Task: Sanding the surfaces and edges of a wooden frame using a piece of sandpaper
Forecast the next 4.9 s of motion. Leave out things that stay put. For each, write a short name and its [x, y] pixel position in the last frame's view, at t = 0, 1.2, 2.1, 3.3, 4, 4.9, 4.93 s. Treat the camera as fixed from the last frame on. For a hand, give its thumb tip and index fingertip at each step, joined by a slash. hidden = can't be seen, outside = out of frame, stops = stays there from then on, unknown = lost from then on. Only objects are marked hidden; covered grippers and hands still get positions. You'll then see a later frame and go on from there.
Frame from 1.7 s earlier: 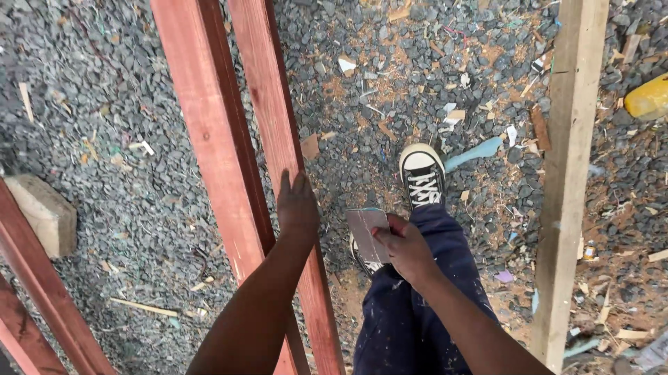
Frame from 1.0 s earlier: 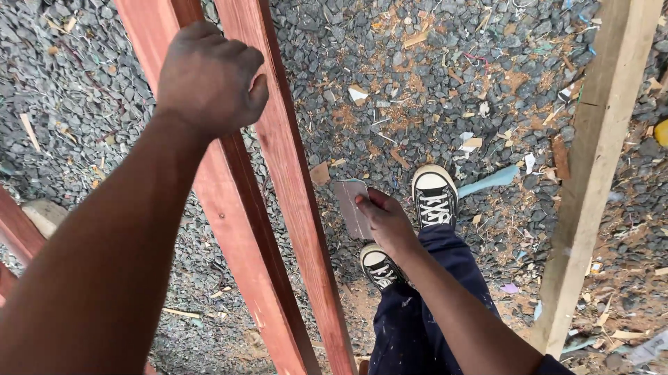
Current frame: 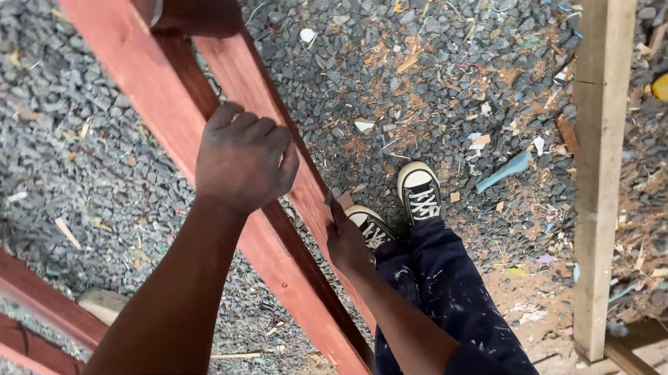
piece of sandpaper: [332, 206] [285, 121] [316, 170] [287, 121] [331, 200] [304, 150] [314, 169]
right hand: [326, 222]/[328, 199] [274, 156]/[285, 113] [317, 199]/[319, 160] [290, 145]/[286, 107] [325, 210]/[328, 188] [305, 170]/[301, 144] [315, 186]/[312, 163]

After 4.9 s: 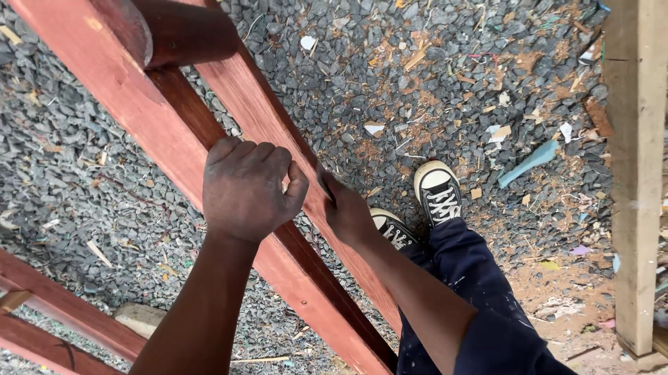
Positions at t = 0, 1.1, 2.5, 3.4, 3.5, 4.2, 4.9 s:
piece of sandpaper: [324, 181] [345, 209] [306, 152] [361, 237] [356, 236] [309, 227] [303, 218]
right hand: [325, 199]/[321, 175] [340, 239]/[345, 202] [291, 183]/[304, 144] [357, 262]/[360, 237] [335, 233]/[339, 211] [311, 218]/[306, 204] [300, 213]/[306, 216]

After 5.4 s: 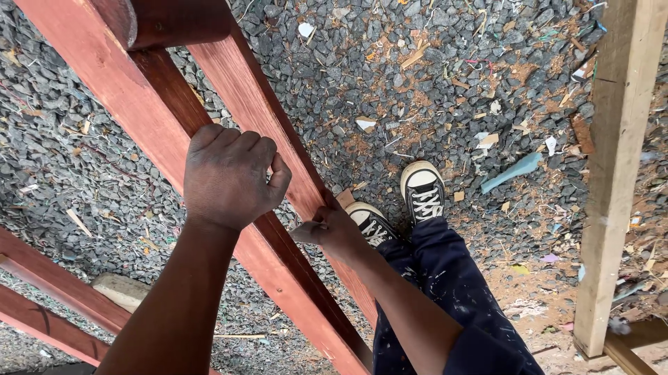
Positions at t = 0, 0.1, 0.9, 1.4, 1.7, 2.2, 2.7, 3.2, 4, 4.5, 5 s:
piece of sandpaper: [306, 232] [313, 215] [274, 112] [260, 100] hidden hidden hidden hidden [298, 148] [235, 41] [228, 31]
left hand: [273, 155]/[264, 161] [273, 157]/[264, 163] [271, 155]/[262, 163] [274, 162]/[262, 170] [276, 167]/[264, 174] [279, 171]/[267, 173] [277, 163]/[268, 159] [276, 162]/[268, 156] [239, 112]/[237, 116] [224, 77]/[214, 82] [219, 73]/[209, 84]
right hand: [315, 231]/[315, 230] [321, 215]/[316, 208] [273, 171]/[287, 138] [246, 82]/[256, 96] [310, 243]/[324, 198] [308, 236]/[324, 205] [292, 212]/[303, 172] [276, 164]/[287, 139] [288, 154]/[284, 132] [222, 81]/[224, 34] [236, 88]/[246, 55]

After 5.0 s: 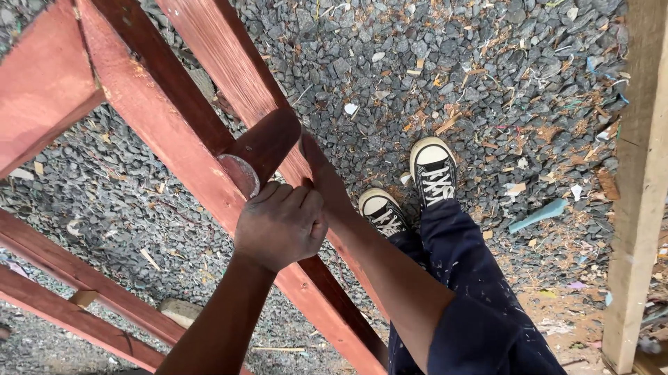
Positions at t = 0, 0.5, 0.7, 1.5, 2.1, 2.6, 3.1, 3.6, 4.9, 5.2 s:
piece of sandpaper: [303, 144] [307, 152] [358, 231] [310, 153] [335, 195] [323, 176] [320, 165] [310, 149] [349, 219] [316, 160]
right hand: [311, 191]/[315, 157] [296, 185]/[305, 143] [346, 258]/[356, 221] [298, 188]/[312, 147] [328, 226]/[335, 189] [314, 208]/[315, 161] [318, 182]/[315, 154] [296, 188]/[307, 143] [338, 238]/[347, 214] [305, 200]/[313, 156]

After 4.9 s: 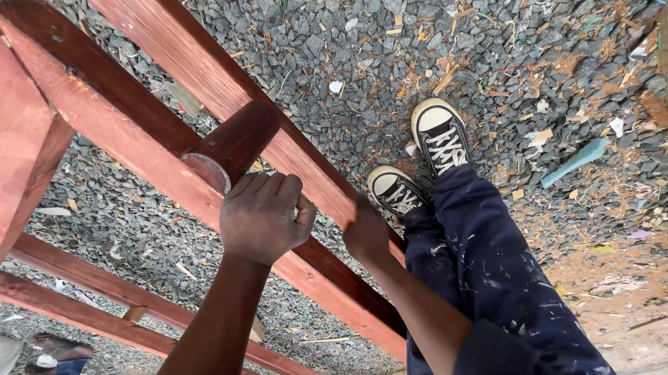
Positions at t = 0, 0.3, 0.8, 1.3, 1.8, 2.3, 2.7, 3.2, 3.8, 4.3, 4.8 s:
piece of sandpaper: [358, 202] [306, 148] [299, 132] [312, 156] [324, 178] [335, 198] [349, 248] [338, 235] [320, 215] [330, 229] [336, 178]
right hand: [350, 223]/[356, 198] [303, 191]/[303, 144] [284, 177]/[281, 123] [288, 170]/[276, 123] [283, 134]/[283, 113] [340, 201]/[345, 192] [354, 246]/[350, 231] [282, 200]/[285, 180] [305, 213]/[306, 207] [335, 226]/[336, 220] [334, 178]/[336, 166]

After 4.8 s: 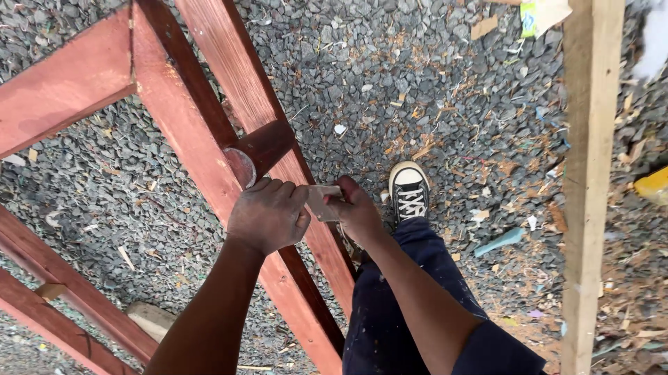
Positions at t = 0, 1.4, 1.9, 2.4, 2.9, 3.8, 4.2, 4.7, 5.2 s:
piece of sandpaper: [324, 202] [302, 168] [291, 131] [276, 101] [278, 104] [274, 93] [284, 116] [281, 105] [285, 119]
left hand: [300, 204]/[296, 204] [223, 64]/[215, 66] [216, 62]/[212, 64] stops
right hand: [322, 201]/[326, 192] [307, 167]/[301, 166] [289, 132]/[296, 125] [268, 96]/[275, 88] [275, 100]/[284, 90] [265, 85]/[275, 90] [300, 149]/[308, 160] [273, 95]/[282, 101] [286, 116]/[292, 114]

